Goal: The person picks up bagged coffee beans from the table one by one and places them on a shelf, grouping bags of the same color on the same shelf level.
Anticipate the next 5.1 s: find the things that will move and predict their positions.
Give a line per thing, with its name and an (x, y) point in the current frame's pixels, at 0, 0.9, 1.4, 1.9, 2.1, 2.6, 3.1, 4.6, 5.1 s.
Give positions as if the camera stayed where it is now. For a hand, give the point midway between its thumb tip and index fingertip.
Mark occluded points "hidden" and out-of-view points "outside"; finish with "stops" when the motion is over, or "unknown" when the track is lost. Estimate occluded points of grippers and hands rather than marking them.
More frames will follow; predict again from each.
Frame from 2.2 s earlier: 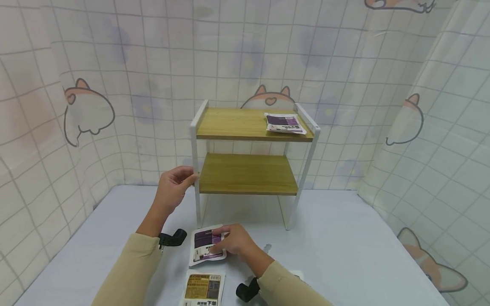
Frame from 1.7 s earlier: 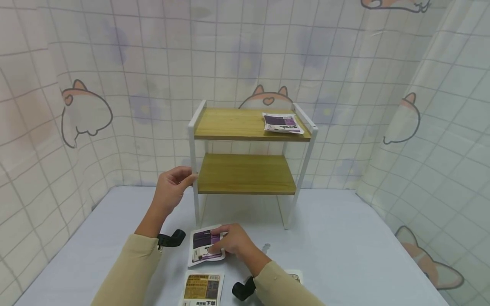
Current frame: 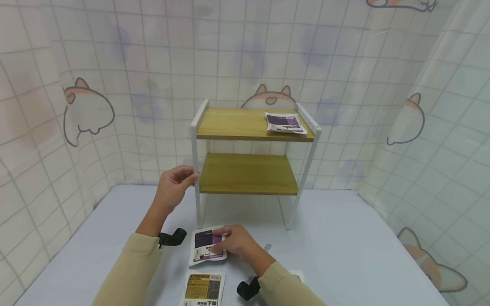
white and purple coffee bag: (208, 247) (210, 248) (213, 244) (215, 239) (216, 238) (218, 234) (219, 229) (222, 203) (221, 192)
right hand: (213, 239) (214, 240) (219, 237) (220, 232) (221, 230) (224, 226) (224, 223) (230, 200) (230, 192)

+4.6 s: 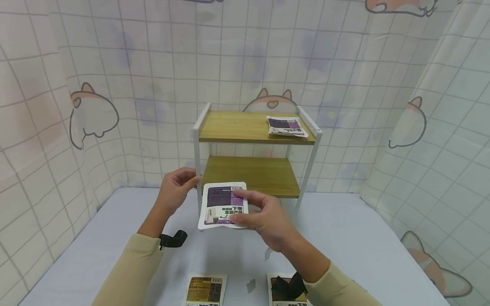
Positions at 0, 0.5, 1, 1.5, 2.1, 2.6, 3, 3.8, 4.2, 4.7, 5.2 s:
white and purple coffee bag: (224, 205) (223, 194) (226, 184) (227, 172) (228, 156) (224, 148) (223, 143) (222, 136) stops
right hand: (232, 202) (232, 193) (235, 184) (235, 173) (236, 157) (232, 148) (232, 142) (230, 137) stops

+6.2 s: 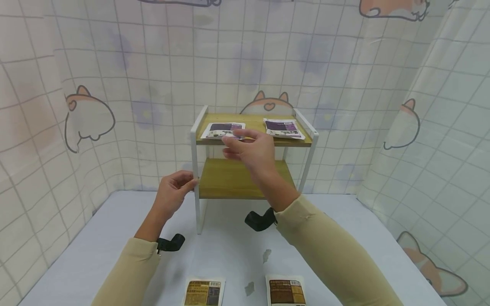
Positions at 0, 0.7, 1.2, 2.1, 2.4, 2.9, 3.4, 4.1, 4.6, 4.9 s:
right hand: (227, 136) (227, 135) (227, 133) (240, 154) (244, 171) (255, 198) (267, 227) (283, 263) (285, 269) (289, 277)

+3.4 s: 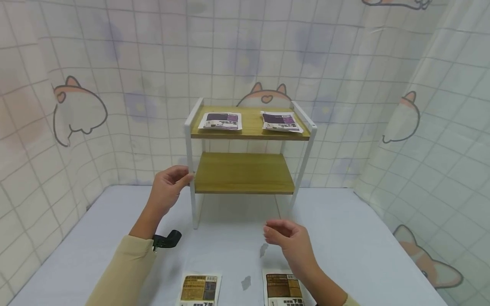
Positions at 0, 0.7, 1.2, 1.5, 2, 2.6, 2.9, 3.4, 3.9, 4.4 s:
right hand: (264, 223) (280, 258) (282, 264) (286, 272) (285, 285) (282, 286) (281, 286) (281, 287) stops

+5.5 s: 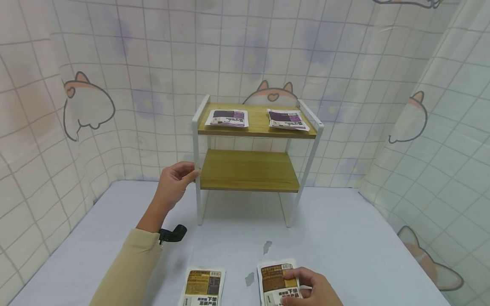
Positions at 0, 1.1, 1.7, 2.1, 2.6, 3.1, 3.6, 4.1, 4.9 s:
white and brown coffee bag: (279, 286) (276, 277) (275, 267) (276, 261) (276, 255) (276, 247) (276, 238) (277, 231) (277, 222)
right hand: (280, 282) (276, 270) (275, 261) (276, 255) (276, 251) (277, 243) (277, 236) (279, 229) (279, 220)

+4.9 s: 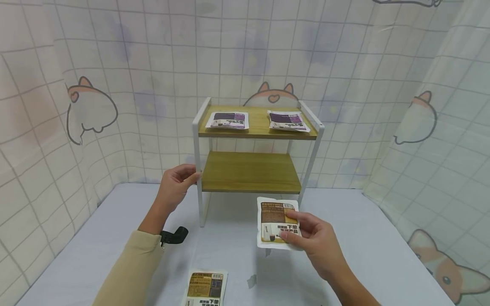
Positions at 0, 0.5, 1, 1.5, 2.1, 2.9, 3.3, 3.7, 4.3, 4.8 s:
white and brown coffee bag: (279, 224) (279, 218) (280, 212) (281, 206) (281, 201) (282, 196) (281, 193) (281, 191) (279, 188) (278, 186)
right hand: (280, 221) (281, 215) (282, 209) (283, 204) (283, 199) (283, 193) (283, 191) (282, 188) (280, 186) (280, 184)

